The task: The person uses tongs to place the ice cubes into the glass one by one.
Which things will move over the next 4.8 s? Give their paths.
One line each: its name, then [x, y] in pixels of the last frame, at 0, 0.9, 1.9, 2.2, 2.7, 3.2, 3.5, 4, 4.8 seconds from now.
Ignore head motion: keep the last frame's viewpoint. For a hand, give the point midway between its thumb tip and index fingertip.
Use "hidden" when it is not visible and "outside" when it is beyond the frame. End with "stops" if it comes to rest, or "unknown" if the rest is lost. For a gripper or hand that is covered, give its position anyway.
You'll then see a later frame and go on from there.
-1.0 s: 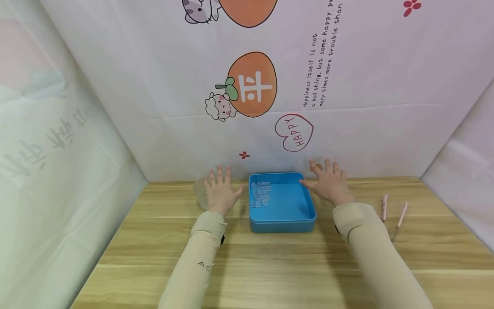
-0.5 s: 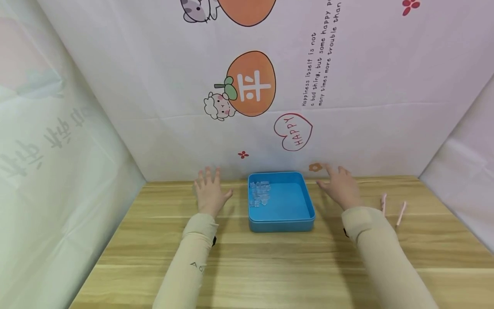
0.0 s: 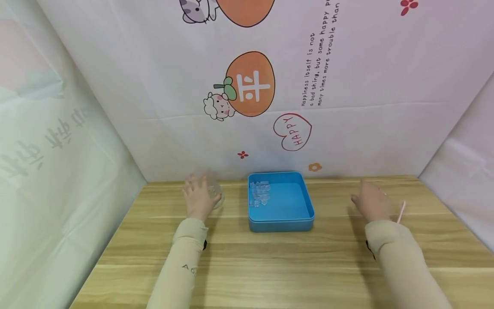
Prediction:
pink-tipped tongs: [399, 217] [392, 216] [385, 211] [377, 206] [357, 189] [329, 181] [315, 182] [296, 194] [284, 203]
clear drinking glass: [210, 191] [208, 193] [210, 193] [211, 194] [212, 196] [215, 197] [218, 198] stops
left hand: [217, 183] [210, 188] [213, 188] [216, 190] [217, 190] [219, 192] [221, 193] stops
right hand: [361, 192] [391, 220] [389, 217] [385, 210] [363, 195] [336, 183] [322, 184] [304, 195] [292, 205]

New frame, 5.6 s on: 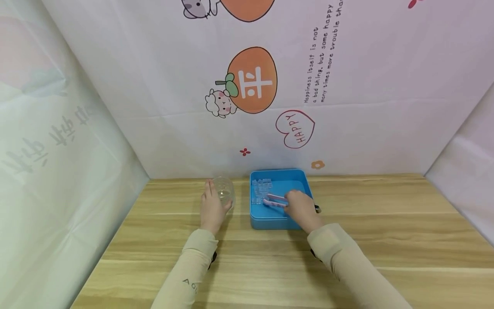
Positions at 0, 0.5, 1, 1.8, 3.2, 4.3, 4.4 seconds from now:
pink-tipped tongs: [283, 202] [282, 202] [283, 202] [288, 196] [260, 188] [255, 192] [255, 192]
clear drinking glass: [223, 194] [223, 193] [223, 194] [223, 195] [232, 196] stops
clear ice cube: [266, 200] [266, 199] [267, 199] [271, 192] [242, 184] [238, 189] hidden
left hand: [226, 190] [226, 190] [225, 191] [226, 191] [236, 193] stops
right hand: [290, 205] [288, 205] [289, 204] [295, 198] [268, 192] [264, 196] [264, 196]

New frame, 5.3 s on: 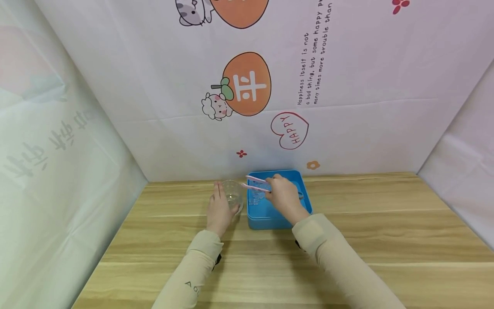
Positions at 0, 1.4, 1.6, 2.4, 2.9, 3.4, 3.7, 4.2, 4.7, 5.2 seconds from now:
pink-tipped tongs: [262, 185] [279, 198] [279, 198] [280, 199] [282, 200] [286, 196] [287, 192] [273, 184] [261, 188] [253, 192]
clear ice cube: hidden [264, 194] [264, 194] [265, 195] [266, 196] [270, 193] [271, 188] [256, 180] [243, 183] [235, 189]
right hand: [270, 189] [287, 200] [287, 200] [288, 201] [290, 201] [294, 198] [294, 195] [281, 188] [268, 191] [261, 195]

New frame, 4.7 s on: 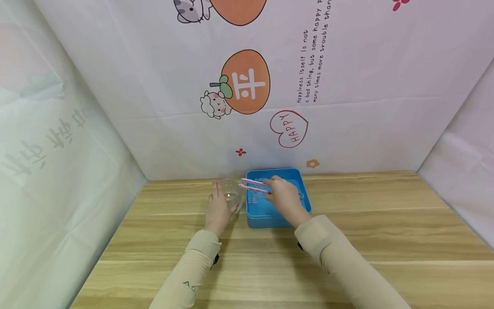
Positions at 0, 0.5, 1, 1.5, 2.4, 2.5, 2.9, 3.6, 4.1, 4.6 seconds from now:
pink-tipped tongs: [260, 186] [252, 191] [251, 191] [251, 192] [264, 184] [265, 185] [269, 194] [269, 199] stops
clear ice cube: [242, 182] [234, 187] [233, 188] hidden hidden hidden hidden hidden hidden hidden
right hand: [267, 190] [260, 194] [259, 195] [259, 195] [272, 188] [273, 189] [276, 196] [277, 201] stops

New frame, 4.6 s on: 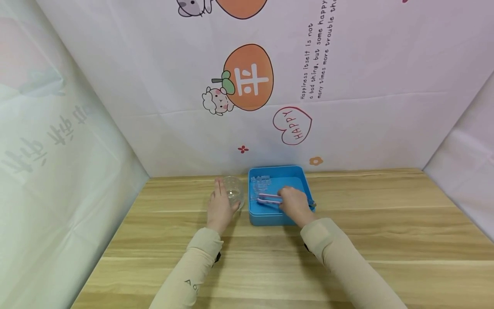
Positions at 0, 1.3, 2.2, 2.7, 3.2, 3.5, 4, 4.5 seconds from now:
pink-tipped tongs: [276, 199] [274, 183] [254, 188] [252, 189] [254, 188] [256, 187] [268, 184] [277, 189]
clear ice cube: [259, 197] [257, 178] [236, 185] [235, 187] hidden hidden hidden hidden
right hand: [284, 201] [282, 186] [263, 192] [261, 193] [263, 192] [265, 190] [277, 186] [285, 194]

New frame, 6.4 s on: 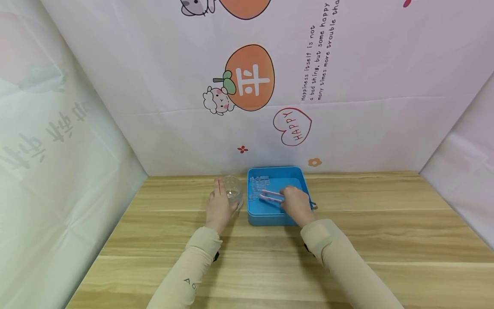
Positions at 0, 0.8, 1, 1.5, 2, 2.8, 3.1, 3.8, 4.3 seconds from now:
pink-tipped tongs: [277, 197] [281, 185] [278, 181] [264, 181] [256, 190] [253, 191] [254, 191] [265, 184] [273, 187]
clear ice cube: [262, 194] [264, 180] [260, 175] [246, 176] [237, 185] [235, 189] hidden hidden hidden
right hand: [286, 199] [288, 189] [286, 184] [273, 186] [266, 193] [262, 195] [263, 194] [273, 189] [280, 191]

